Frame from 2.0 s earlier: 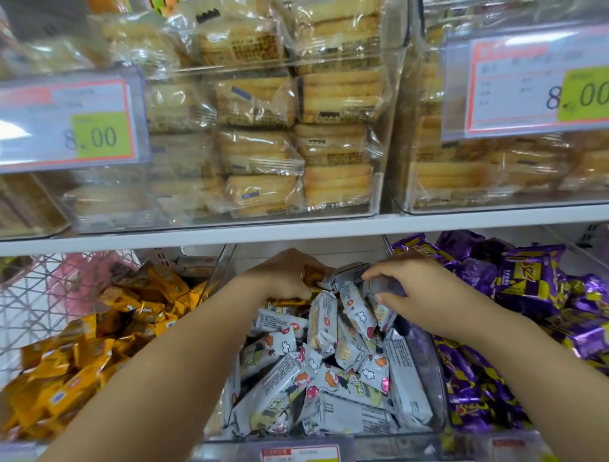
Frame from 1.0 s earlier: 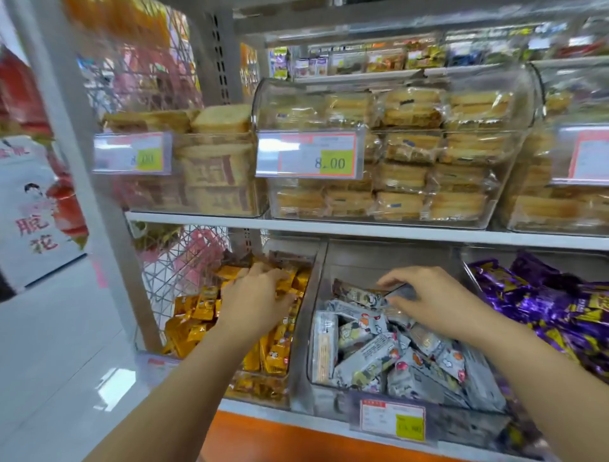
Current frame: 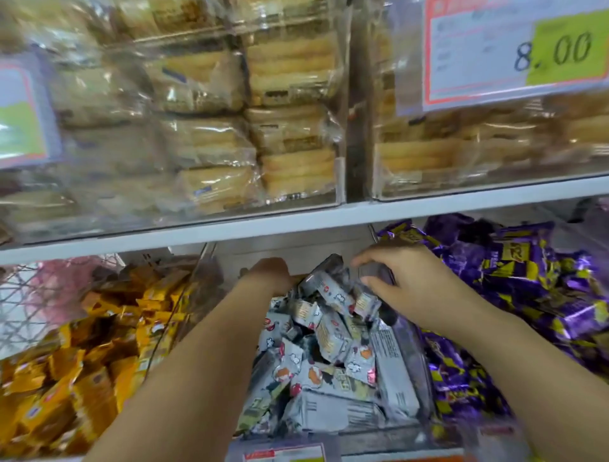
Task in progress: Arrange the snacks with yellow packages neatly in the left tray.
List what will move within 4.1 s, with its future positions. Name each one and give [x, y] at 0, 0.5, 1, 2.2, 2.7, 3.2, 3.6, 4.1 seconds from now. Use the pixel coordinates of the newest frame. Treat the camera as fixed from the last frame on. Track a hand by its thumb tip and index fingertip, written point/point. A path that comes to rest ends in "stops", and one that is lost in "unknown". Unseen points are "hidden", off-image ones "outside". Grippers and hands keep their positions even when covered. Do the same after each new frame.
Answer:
yellow snack packet: hidden hidden hidden hidden [327, 279] [323, 285] [325, 280] [239, 278]
left hand: [308, 272]/[285, 283] [306, 272]/[283, 283] [313, 266]/[320, 266] [315, 271]/[315, 270] [323, 293]/[320, 264] [327, 298]/[326, 278] [320, 286]/[327, 274] [237, 287]/[239, 267]
right hand: [358, 272]/[342, 258] [356, 277]/[341, 262] [355, 277]/[340, 262] [358, 277]/[342, 266] [355, 280]/[340, 266] [356, 282]/[342, 267] [356, 280]/[342, 265] [343, 325]/[325, 311]

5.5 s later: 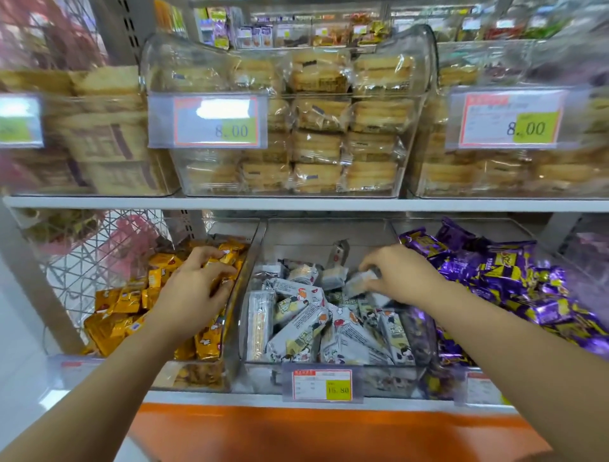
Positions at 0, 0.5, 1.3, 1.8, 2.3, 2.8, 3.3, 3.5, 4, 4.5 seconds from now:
yellow snack packet: [226, 257] [217, 261] [207, 265] [155, 270] [142, 261] [154, 257] [176, 267] [171, 270] [163, 270] [165, 271]
silver snack packet: hidden hidden hidden hidden [219, 241] [205, 242] [264, 261] hidden hidden hidden
left hand: [229, 282]/[234, 271] [218, 298]/[223, 282] [211, 315]/[212, 294] [163, 307]/[163, 285] [156, 294]/[159, 268] [165, 295]/[162, 276] [182, 293]/[186, 273] [176, 295]/[181, 278] [170, 295]/[168, 281] [172, 295]/[170, 281]
right hand: [358, 278]/[356, 264] [337, 301]/[327, 276] [221, 271]/[214, 255] [174, 262]/[172, 258] [210, 249]/[222, 239] [204, 250]/[190, 233] [245, 255]/[250, 239] [201, 245]/[197, 227] [207, 255]/[203, 238] [218, 256]/[213, 243]

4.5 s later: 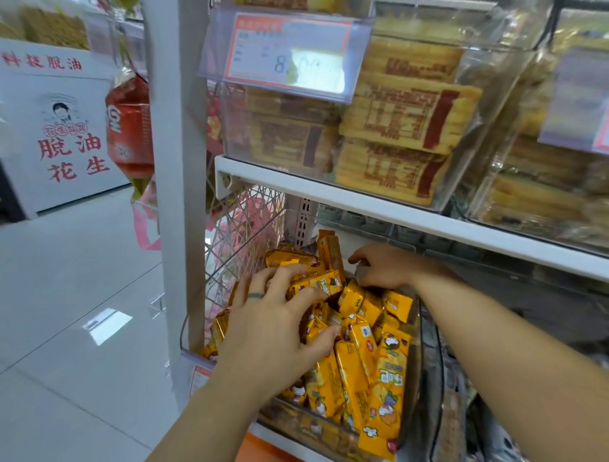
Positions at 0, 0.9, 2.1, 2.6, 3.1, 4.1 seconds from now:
yellow snack packet: [316, 284] hidden [303, 270] stops
silver snack packet: hidden hidden [311, 241] [295, 238] [291, 244] [314, 238]
left hand: [336, 325]/[322, 300] [350, 378]/[328, 277] [273, 257]/[283, 234] [273, 255]/[283, 232] [273, 260]/[285, 239] [300, 267]/[308, 244]
right hand: [355, 276]/[345, 256] [350, 326]/[328, 284] [313, 247]/[302, 225] [299, 247]/[280, 227] [295, 243]/[288, 236] [338, 230]/[334, 236]

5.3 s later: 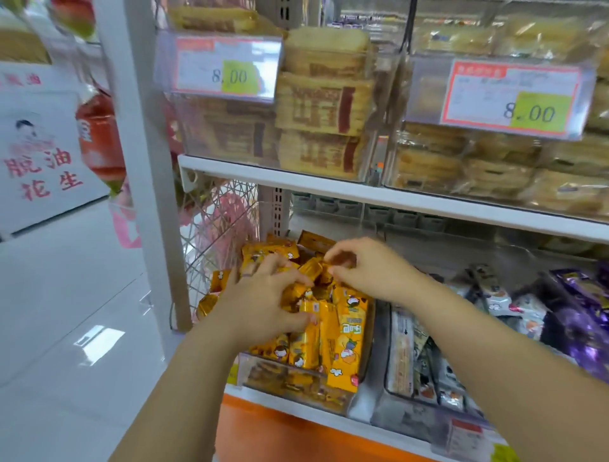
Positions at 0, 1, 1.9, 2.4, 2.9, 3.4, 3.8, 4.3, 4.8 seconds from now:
silver snack packet: hidden hidden hidden hidden [302, 250] [302, 250] [304, 255] [310, 256] [331, 258]
left hand: [317, 313]/[314, 279] [299, 241]/[302, 232] [292, 247]/[303, 258] [297, 237]/[294, 248] [284, 256]/[291, 237] [289, 255]/[296, 242] [298, 258]/[311, 248] [306, 258]/[307, 253] [323, 253]/[326, 252]
right hand: [327, 268]/[318, 259] [343, 256]/[336, 245] [337, 251]/[321, 258] [326, 258]/[311, 259] [326, 278]/[332, 283] [326, 277]/[313, 249] [326, 281]/[308, 253] [324, 280]/[310, 254] [328, 256]/[322, 236]

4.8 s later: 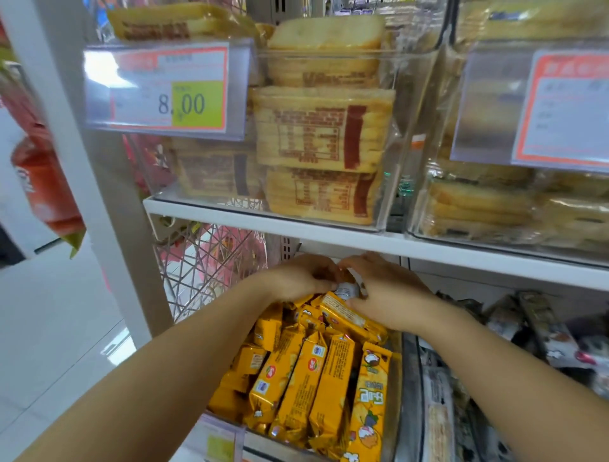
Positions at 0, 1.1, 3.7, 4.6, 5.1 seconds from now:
left hand: [337, 283]/[341, 282] [298, 273]/[306, 260] [326, 297]/[319, 288] [333, 303]/[331, 271] [328, 282]/[338, 265]
right hand: [342, 290]/[335, 264] [349, 300]/[339, 273] [378, 282]/[367, 265] [364, 290]/[349, 277] [362, 291]/[347, 276]

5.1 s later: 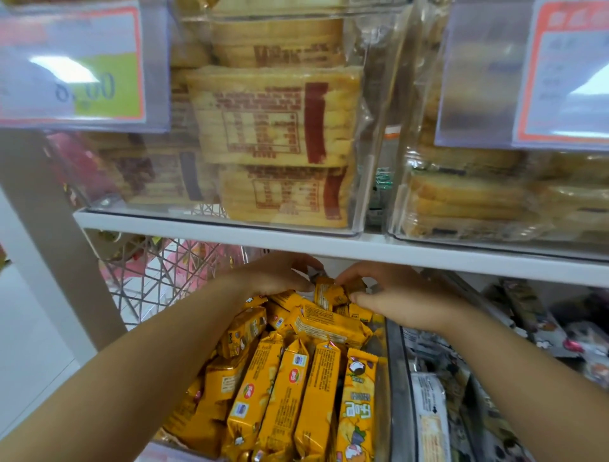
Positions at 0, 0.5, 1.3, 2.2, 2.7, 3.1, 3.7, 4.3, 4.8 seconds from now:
silver snack packet: [317, 275] [312, 262] hidden hidden hidden hidden hidden hidden hidden
silver snack packet: hidden hidden hidden hidden hidden hidden [322, 382] [330, 372] [401, 328]
left hand: [309, 285]/[320, 266] [305, 275]/[291, 262] [317, 367]/[317, 306] [262, 354]/[272, 325] [248, 370]/[261, 314] [272, 352]/[285, 320] [294, 395]/[307, 383] [317, 368]/[319, 340] [361, 332]/[374, 290]
right hand: [346, 293]/[329, 278] [336, 289]/[341, 246] outside/[326, 418] [316, 458]/[319, 381] [321, 398]/[294, 322] [327, 331]/[311, 339] [351, 327]/[324, 327] [363, 315]/[333, 315] [382, 357]/[366, 300]

